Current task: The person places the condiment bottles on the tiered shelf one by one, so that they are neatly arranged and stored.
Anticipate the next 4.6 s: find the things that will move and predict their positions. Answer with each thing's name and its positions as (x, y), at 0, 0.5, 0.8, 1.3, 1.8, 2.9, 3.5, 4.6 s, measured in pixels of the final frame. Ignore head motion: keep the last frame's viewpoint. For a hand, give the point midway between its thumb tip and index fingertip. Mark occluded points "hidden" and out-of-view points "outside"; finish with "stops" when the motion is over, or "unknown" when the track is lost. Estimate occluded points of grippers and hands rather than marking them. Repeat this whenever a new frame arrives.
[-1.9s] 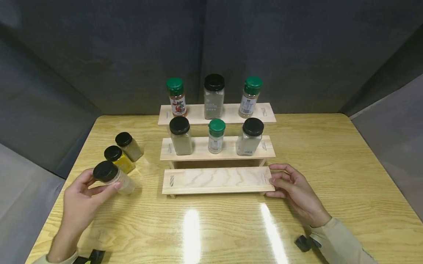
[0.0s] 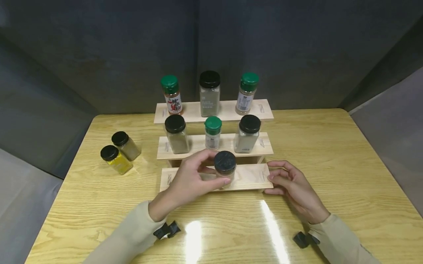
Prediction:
round black-lidded jar of beige spice: (225, 167) (244, 166) (248, 167) (251, 168) stops
left hand: (233, 170) (251, 168) (257, 167) (259, 168) (259, 168) (218, 178) (159, 169) (123, 152)

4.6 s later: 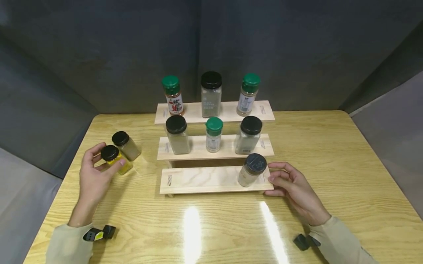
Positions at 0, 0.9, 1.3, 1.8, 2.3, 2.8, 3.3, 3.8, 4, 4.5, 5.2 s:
black-lidded jar of yellow spice: (116, 160) (116, 161) (117, 160) (123, 164) (130, 165) (151, 166) (171, 165) (192, 165) (199, 166) (211, 168) (215, 169)
left hand: (123, 152) (124, 158) (126, 159) (130, 162) (138, 164) (159, 165) (180, 163) (202, 165) (208, 166) (221, 168) (225, 169)

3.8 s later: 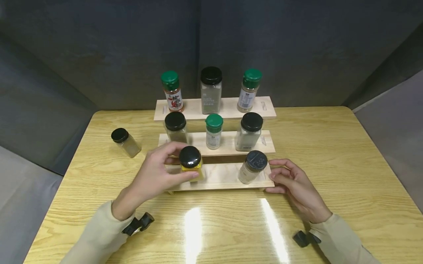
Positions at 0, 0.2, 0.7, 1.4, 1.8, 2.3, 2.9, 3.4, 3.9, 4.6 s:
black-lidded jar of yellow spice: (192, 163) (199, 164) (211, 166) (215, 166) stops
left hand: (202, 163) (208, 163) (222, 166) (225, 166) (225, 166) (226, 163) (211, 160) (169, 145) (140, 132) (125, 130)

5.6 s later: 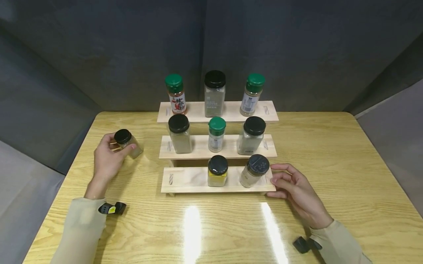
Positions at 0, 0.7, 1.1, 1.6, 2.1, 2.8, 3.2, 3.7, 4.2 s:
square black-lidded jar of brown spice: (128, 143) (125, 147) (127, 151) (139, 159) (157, 165) (177, 168) (181, 170) stops
left hand: (136, 140) (134, 145) (136, 149) (147, 158) (165, 164) (187, 168) (191, 168) stops

